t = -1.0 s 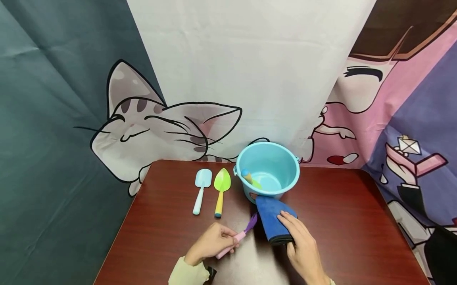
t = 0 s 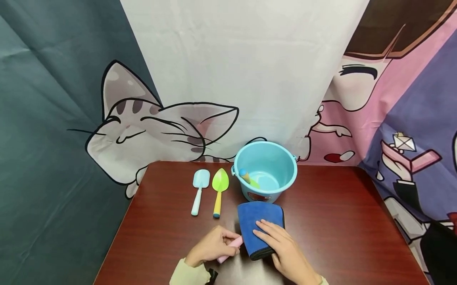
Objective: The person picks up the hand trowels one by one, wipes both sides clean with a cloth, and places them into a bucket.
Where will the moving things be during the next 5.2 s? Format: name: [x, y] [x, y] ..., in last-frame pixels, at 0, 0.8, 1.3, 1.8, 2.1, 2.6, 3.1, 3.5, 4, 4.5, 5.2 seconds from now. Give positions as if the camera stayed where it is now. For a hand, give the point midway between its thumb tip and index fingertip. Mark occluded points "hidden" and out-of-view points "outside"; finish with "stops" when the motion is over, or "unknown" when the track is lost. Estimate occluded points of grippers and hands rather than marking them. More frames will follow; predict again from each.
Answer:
purple trowel with pink handle: [239, 241] [243, 237] [242, 236] [242, 236] [241, 237] [242, 236] [237, 233] [227, 226] [235, 192] [248, 171] [262, 175]
folded blue cloth: [261, 228] [268, 221] [271, 218] [260, 227] [260, 228] [264, 223] [274, 221] [283, 220] [288, 219] stops
left hand: [239, 250] [238, 250] [238, 249] [239, 245] [239, 246] [239, 247] [231, 245] [220, 237] [227, 203] [245, 180] [256, 184]
right hand: [265, 242] [270, 233] [280, 226] [269, 235] [267, 237] [273, 233] [283, 229] [292, 229] [298, 227] stops

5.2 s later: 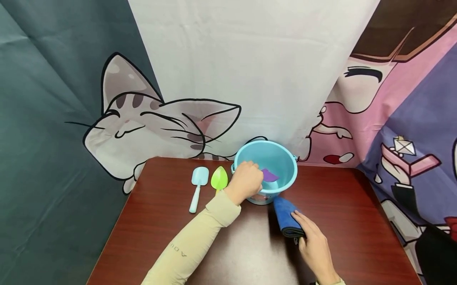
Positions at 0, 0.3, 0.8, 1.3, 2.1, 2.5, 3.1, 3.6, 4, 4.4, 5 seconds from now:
purple trowel with pink handle: [263, 175] [266, 183] hidden hidden [248, 177] stops
light blue trowel: [198, 188] [198, 188] [198, 188] [198, 188] [198, 188] [198, 188] [198, 188] [199, 187] [197, 187] [196, 189] [212, 209]
folded blue cloth: [289, 218] [289, 217] [288, 217] [288, 217] [290, 217] [291, 217] [293, 218] [292, 218] [292, 218] [291, 219] [278, 223]
left hand: [256, 184] [259, 185] [258, 186] [254, 182] [203, 175] [193, 196] [191, 199] [193, 200] [192, 196] [192, 199] [203, 222]
right hand: [300, 226] [300, 226] [300, 226] [300, 226] [302, 226] [303, 226] [305, 227] [304, 226] [304, 228] [303, 228] [291, 231]

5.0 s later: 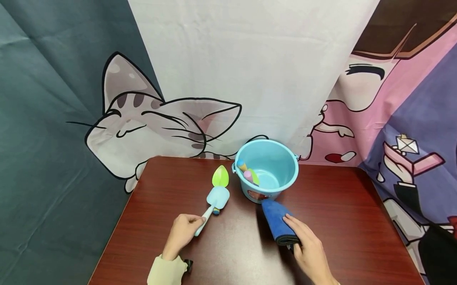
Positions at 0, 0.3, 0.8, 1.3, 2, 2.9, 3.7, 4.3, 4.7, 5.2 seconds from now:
light blue trowel: [211, 208] [223, 219] [241, 234] [236, 241] [242, 237] [243, 232] [241, 237] [245, 235] [246, 234] [243, 231]
folded blue cloth: [279, 222] [273, 223] [261, 226] [257, 234] [264, 230] [281, 217] [264, 230] [267, 228] [274, 221] [289, 219]
left hand: [204, 221] [212, 232] [228, 246] [231, 248] [232, 246] [228, 244] [234, 244] [233, 245] [230, 245] [227, 243]
right hand: [292, 230] [286, 231] [271, 236] [260, 245] [267, 239] [290, 224] [263, 241] [270, 238] [282, 230] [297, 225]

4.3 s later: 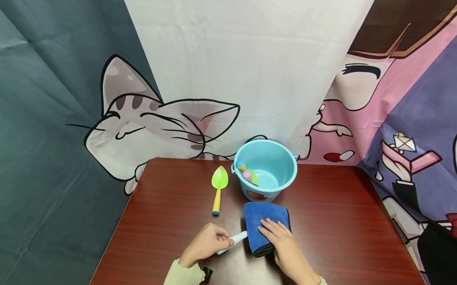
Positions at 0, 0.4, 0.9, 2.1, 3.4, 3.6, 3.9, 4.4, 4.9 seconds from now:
light blue trowel: [244, 234] [245, 234] [242, 230] [240, 215] [246, 230] stops
folded blue cloth: [266, 227] [274, 221] [288, 218] [280, 216] [266, 225] [269, 222] [279, 220] [272, 219] [265, 225]
left hand: [233, 245] [229, 245] [227, 243] [228, 225] [236, 236] [235, 235] [232, 234] [232, 235] [238, 233]
right hand: [269, 237] [282, 230] [296, 225] [292, 223] [270, 235] [276, 232] [289, 226] [286, 226] [273, 233]

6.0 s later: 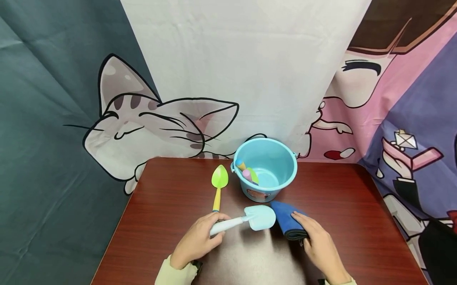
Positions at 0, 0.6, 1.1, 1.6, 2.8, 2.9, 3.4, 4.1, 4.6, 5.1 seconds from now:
light blue trowel: [243, 219] [256, 174] [264, 168] hidden [249, 176] stops
green trowel with yellow handle: [218, 189] [218, 189] [218, 189] [218, 189] [218, 189] [218, 189] [218, 189] [216, 186] [213, 191] [221, 211]
folded blue cloth: [290, 220] [296, 218] [296, 219] [294, 218] [295, 219] [295, 219] [295, 218] [294, 218] [289, 220] [273, 223]
left hand: [227, 228] [243, 183] [258, 174] [264, 187] [229, 166] [219, 168] [209, 192] [216, 201] [211, 207] [210, 228]
right hand: [301, 227] [307, 225] [308, 225] [307, 225] [307, 225] [307, 225] [307, 224] [307, 224] [302, 225] [286, 229]

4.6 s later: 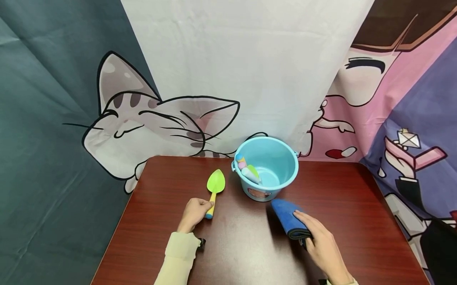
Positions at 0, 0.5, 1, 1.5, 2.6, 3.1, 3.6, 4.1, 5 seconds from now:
green trowel with yellow handle: [214, 193] [223, 214] [240, 232] [237, 232] [248, 229] [244, 234] [247, 231] [244, 228] [247, 220]
folded blue cloth: [291, 219] [274, 223] [259, 227] [261, 229] [282, 214] [264, 226] [271, 222] [289, 215] [280, 213]
left hand: [212, 206] [211, 227] [231, 239] [234, 239] [231, 237] [235, 238] [232, 240] [229, 237] [235, 226]
right hand: [303, 225] [287, 229] [265, 234] [257, 241] [287, 220] [264, 237] [272, 231] [297, 221] [291, 220]

